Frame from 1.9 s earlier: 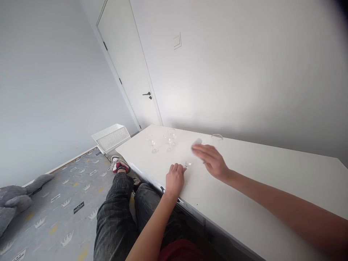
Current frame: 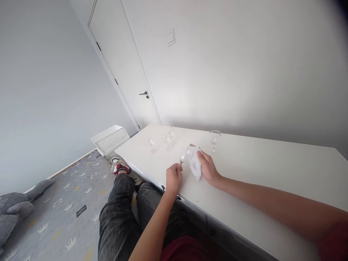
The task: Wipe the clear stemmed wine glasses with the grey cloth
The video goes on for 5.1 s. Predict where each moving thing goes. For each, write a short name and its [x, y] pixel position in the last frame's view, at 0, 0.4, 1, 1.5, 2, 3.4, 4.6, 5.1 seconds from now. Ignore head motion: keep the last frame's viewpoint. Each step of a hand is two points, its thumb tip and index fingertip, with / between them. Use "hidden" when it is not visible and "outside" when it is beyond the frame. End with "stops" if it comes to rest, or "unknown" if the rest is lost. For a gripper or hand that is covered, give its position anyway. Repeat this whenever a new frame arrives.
clear stemmed wine glass: [188, 156] [188, 161] [190, 161] [181, 160] [178, 163] [179, 160] [172, 158] [190, 178]
grey cloth: [195, 163] [191, 147] [196, 163] [187, 169] [186, 172] [191, 181] [190, 163] [200, 169]
left hand: [180, 163]/[181, 173] [182, 167]/[183, 176] [183, 166]/[184, 174] [185, 165]/[185, 174] [186, 167]/[182, 163] [178, 156]/[181, 155] [176, 162]/[164, 152] [196, 183]/[199, 173]
right hand: [197, 152]/[191, 145] [188, 168]/[178, 159] [195, 149]/[182, 152] [189, 162]/[178, 157] [183, 170]/[180, 169] [184, 165]/[186, 172] [197, 151]/[188, 155] [192, 155]/[192, 165]

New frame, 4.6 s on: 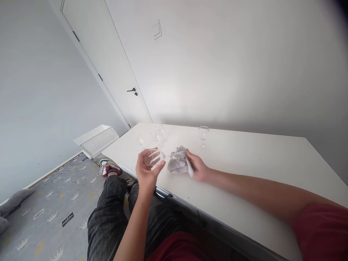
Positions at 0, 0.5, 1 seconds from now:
clear stemmed wine glass: [160, 157] [180, 177] [173, 167]
grey cloth: [180, 161] [190, 167] [189, 168]
left hand: [165, 161]/[152, 152] [185, 181]/[188, 171] [180, 166]/[171, 161]
right hand: [186, 148]/[177, 153] [182, 152]/[182, 163] [186, 152]/[185, 162]

